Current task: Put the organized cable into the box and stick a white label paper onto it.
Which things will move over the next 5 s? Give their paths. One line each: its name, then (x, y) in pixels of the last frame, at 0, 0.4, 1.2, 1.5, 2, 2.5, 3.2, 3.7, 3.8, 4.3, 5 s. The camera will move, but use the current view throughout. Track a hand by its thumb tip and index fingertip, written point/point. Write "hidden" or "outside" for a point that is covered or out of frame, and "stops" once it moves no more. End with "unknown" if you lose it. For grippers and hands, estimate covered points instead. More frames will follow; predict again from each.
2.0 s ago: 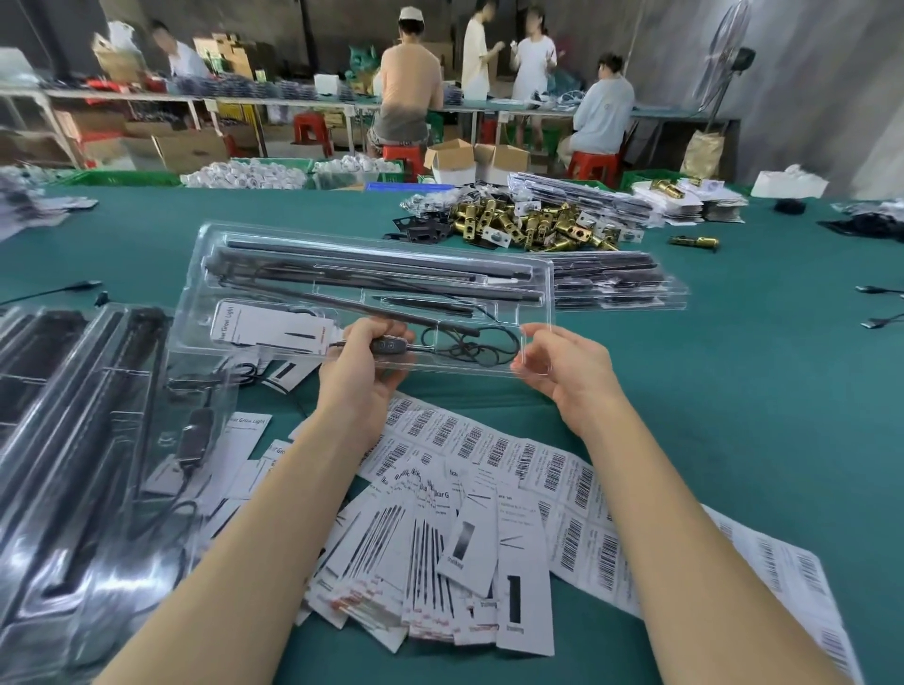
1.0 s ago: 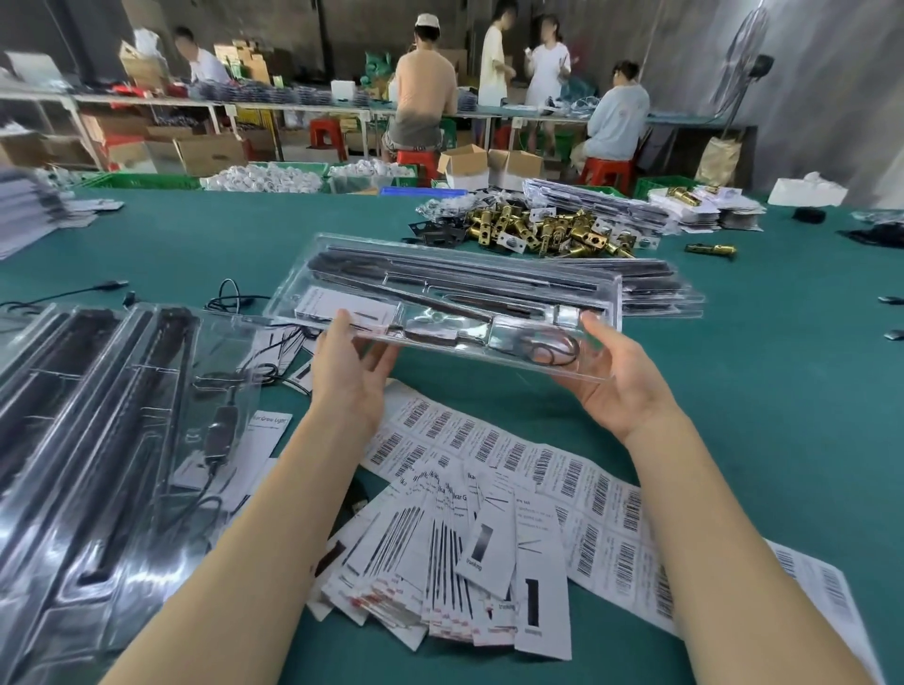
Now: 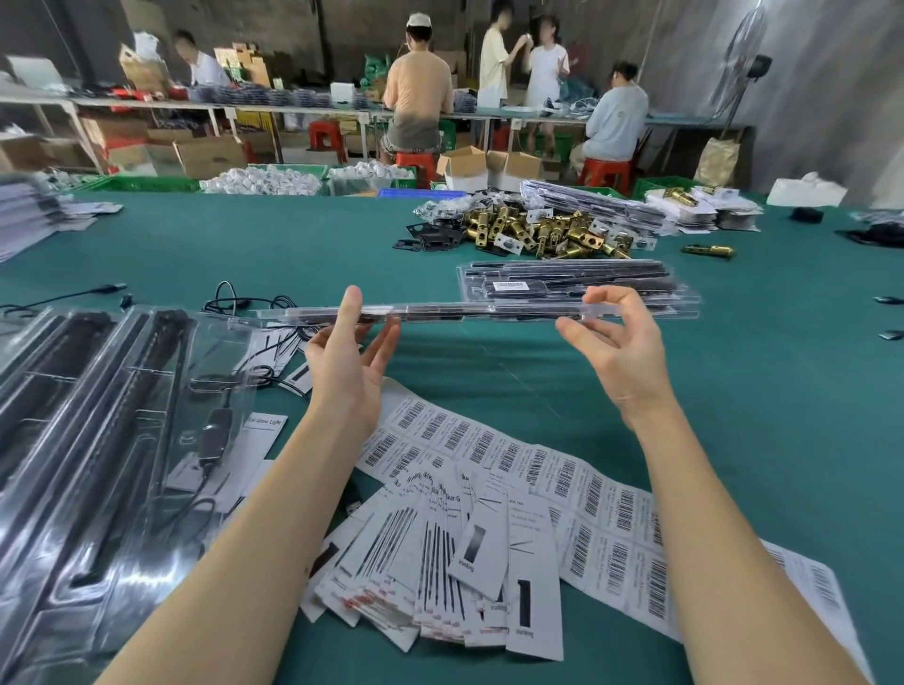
clear plastic box with black items: (445, 311) (434, 308) (492, 273) (479, 274) (497, 323) (494, 337) (504, 365) (515, 361) stops
left hand: (355, 288)/(349, 310) (352, 277)/(338, 301) (486, 327)/(472, 336) (455, 308)/(439, 294) (351, 292)/(390, 323) (383, 320)/(362, 331) (395, 355)/(377, 335) (471, 357)/(471, 353) (513, 404)/(513, 397) (523, 436)/(526, 431) (411, 378)/(413, 357)
right hand: (559, 317)/(584, 300) (554, 321)/(570, 310) (575, 314)/(565, 310) (512, 339)/(498, 311) (585, 314)/(574, 328) (597, 323)/(589, 329) (603, 370)/(615, 409) (513, 414)/(520, 421) (524, 430)/(527, 431) (546, 436)/(534, 418) (498, 438)/(496, 426)

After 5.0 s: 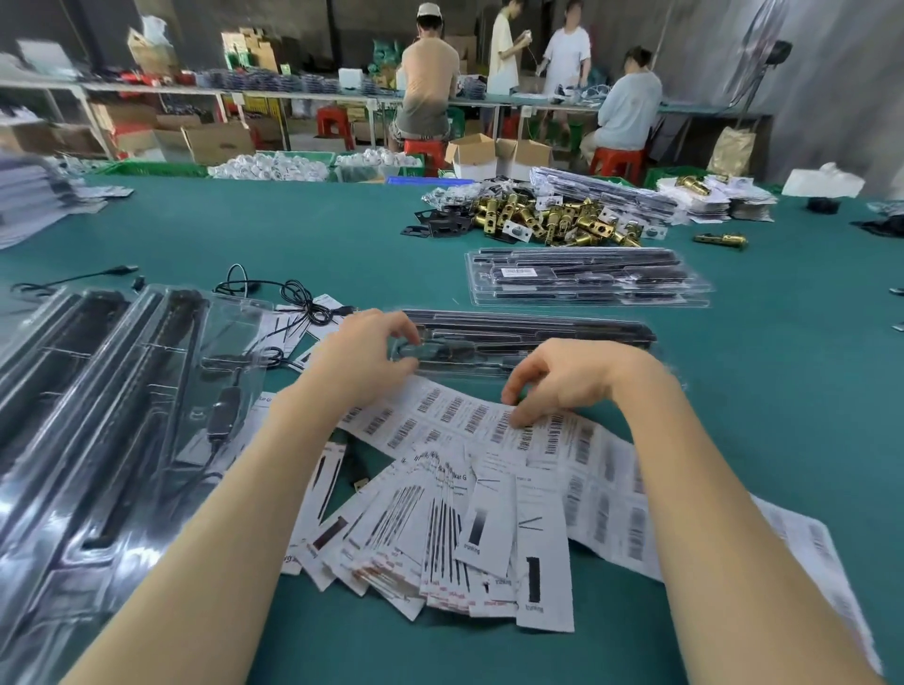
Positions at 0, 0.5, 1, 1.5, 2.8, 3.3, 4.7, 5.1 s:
long sheet of barcode labels: (582, 463) (578, 451) (574, 452) (564, 450) (586, 451) (569, 446) stops
small white barcode label: hidden (442, 381) (442, 381) (443, 379) (503, 359) (482, 353) (503, 301) (493, 312)
left hand: (419, 362)/(421, 341) (425, 353)/(398, 337) (419, 345)/(427, 349) (424, 354)/(423, 349) (469, 400)/(476, 399) (450, 326)/(455, 335) (415, 345)/(389, 308) (445, 365)/(430, 341)
right hand: (505, 421)/(503, 409) (469, 393)/(467, 383) (451, 350)/(452, 330) (446, 361)/(438, 352) (508, 356)/(513, 357) (485, 344)/(478, 336) (514, 298)/(516, 297) (505, 301)/(507, 305)

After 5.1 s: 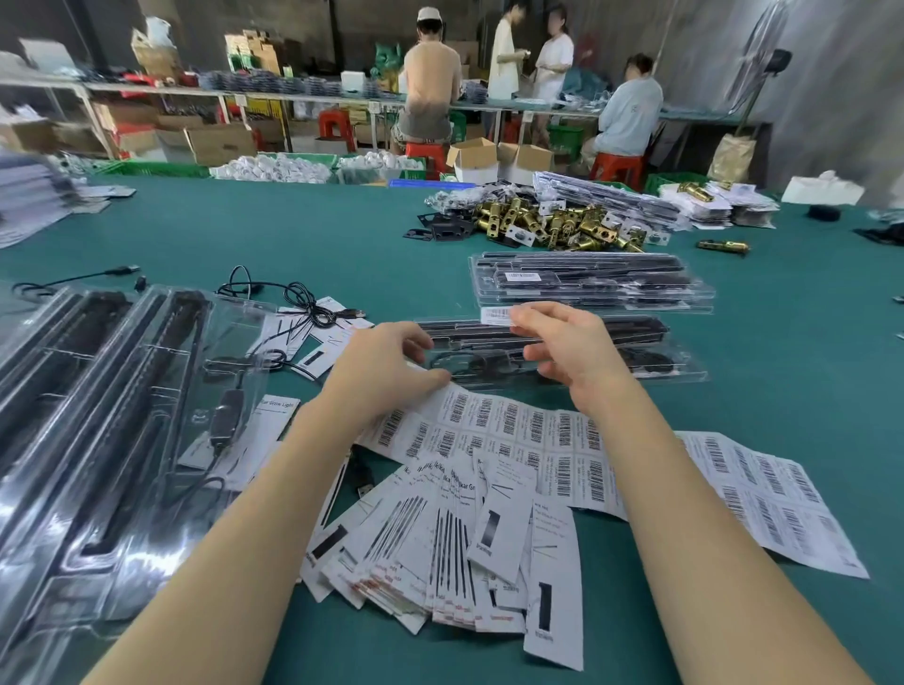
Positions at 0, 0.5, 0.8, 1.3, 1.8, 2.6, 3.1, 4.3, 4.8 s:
clear plastic box with black items: (523, 350) (573, 349) (571, 348) (571, 348) (571, 348) (571, 348) (571, 348) (591, 322) (618, 240)
small white barcode label: (497, 316) (461, 352) (459, 358) (459, 362) (459, 365) (458, 369) (465, 366) (489, 332) (516, 252)
left hand: (448, 369)/(433, 345) (428, 397)/(416, 358) (449, 388)/(437, 346) (455, 388)/(459, 373) (455, 388)/(459, 377) (456, 387)/(457, 376) (449, 367)/(442, 371) (478, 320)/(455, 274) (492, 248)/(494, 259)
right hand: (510, 305)/(512, 310) (472, 337)/(477, 342) (467, 343)/(472, 346) (464, 349)/(469, 350) (465, 351)/(470, 351) (467, 345)/(483, 334) (490, 343)/(489, 331) (495, 322)/(499, 346) (504, 335)/(506, 376)

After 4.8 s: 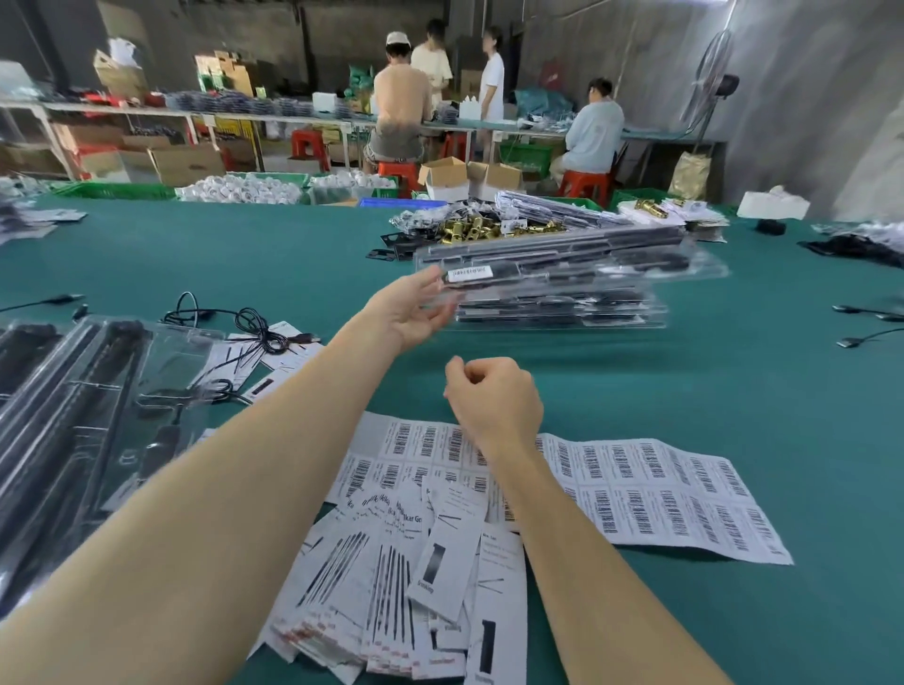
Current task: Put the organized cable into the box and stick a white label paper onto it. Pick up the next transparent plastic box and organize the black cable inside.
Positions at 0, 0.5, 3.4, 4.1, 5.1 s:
clear plastic box with black items: (565, 261) (546, 276) (525, 286) stops
clear plastic box with black items: (78, 452) (78, 452) (255, 280) (494, 280) (587, 229)
black USB cable: (254, 328) (254, 328) (416, 231) (516, 333) (599, 335)
left hand: (445, 270)/(448, 281) (458, 289)/(441, 294) (397, 379)/(388, 403) (352, 357)/(351, 352) (346, 354)/(340, 342)
right hand: (458, 358)/(462, 399) (452, 359)/(461, 400) (343, 242)/(339, 244) (542, 266)/(542, 264) (580, 229)/(603, 209)

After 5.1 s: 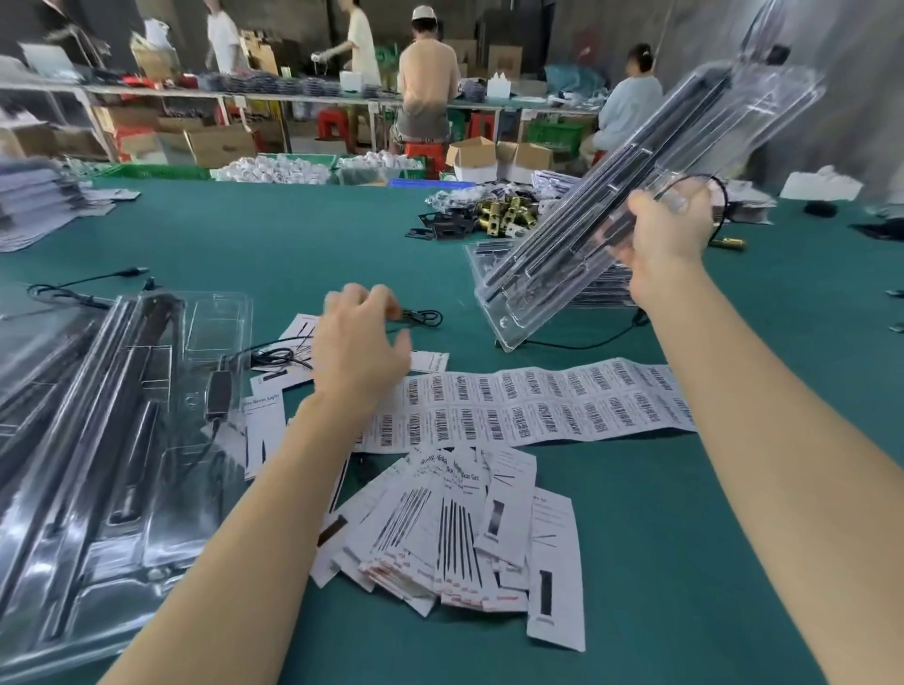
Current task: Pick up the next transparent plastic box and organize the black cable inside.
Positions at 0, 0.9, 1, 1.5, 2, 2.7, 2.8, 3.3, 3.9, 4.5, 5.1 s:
clear plastic box with black items: (643, 205) (523, 338) (523, 341) (524, 352) stops
black USB cable: (643, 314) (609, 334) (600, 333) (558, 363) (601, 400) (492, 300) (480, 300) (465, 318) (458, 298) (462, 294) (445, 283)
left hand: (400, 326)/(394, 314) (538, 415)/(543, 419) (534, 409)/(542, 420) (470, 383)/(454, 369) (469, 376)/(456, 362) (480, 296)/(489, 298) (475, 304)/(476, 297) (477, 308)/(457, 313) (465, 302)/(434, 293) (470, 284)/(445, 290) (450, 283)/(420, 281)
right hand: (632, 205)/(657, 186) (513, 347)/(481, 334) (508, 364)/(481, 338) (532, 360)/(535, 372) (560, 396)/(550, 380) (490, 310)/(484, 281) (481, 308)/(483, 277) (504, 281)/(496, 263) (500, 273)/(491, 272) (469, 324)/(465, 314) (485, 339)/(500, 326)

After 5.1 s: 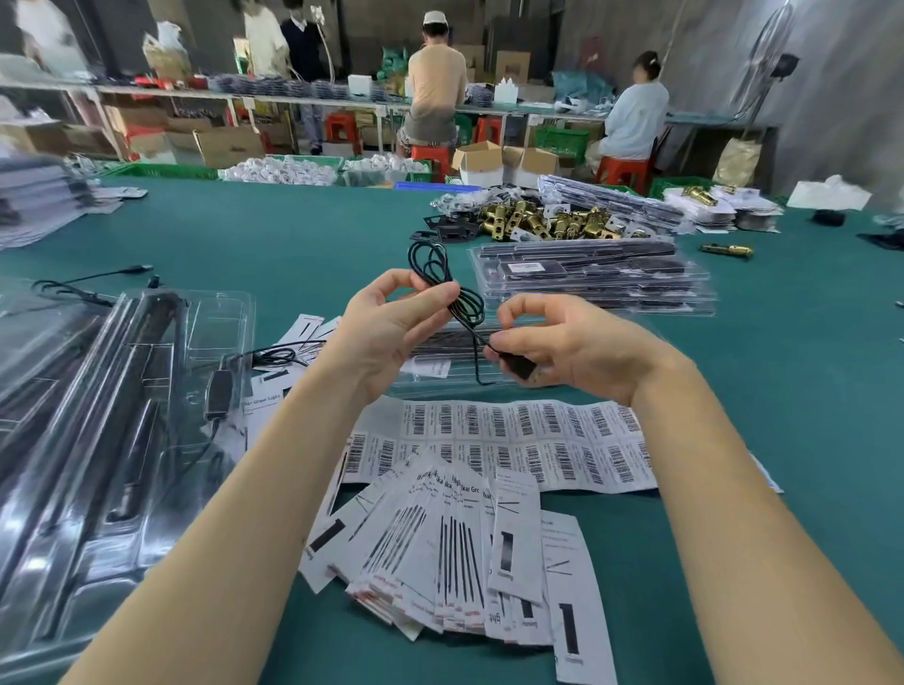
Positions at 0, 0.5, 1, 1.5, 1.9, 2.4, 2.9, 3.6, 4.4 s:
black USB cable: (449, 285) (453, 290) (490, 299) (476, 283) (493, 290) (506, 310) (507, 309) (486, 300) (485, 310)
left hand: (454, 286)/(423, 284) (462, 289)/(439, 274) (489, 316)/(493, 288) (483, 289)/(479, 265) (491, 303)/(499, 276) (502, 322)/(510, 295) (502, 332)/(495, 309) (481, 293)/(484, 301) (479, 315)/(493, 292)
right hand: (488, 343)/(504, 330) (505, 364)/(502, 360) (515, 322)/(521, 312) (518, 279)/(523, 268) (505, 280)/(506, 270) (512, 292)/(523, 273) (534, 297)/(533, 291) (503, 295)/(506, 285) (503, 327)/(495, 305)

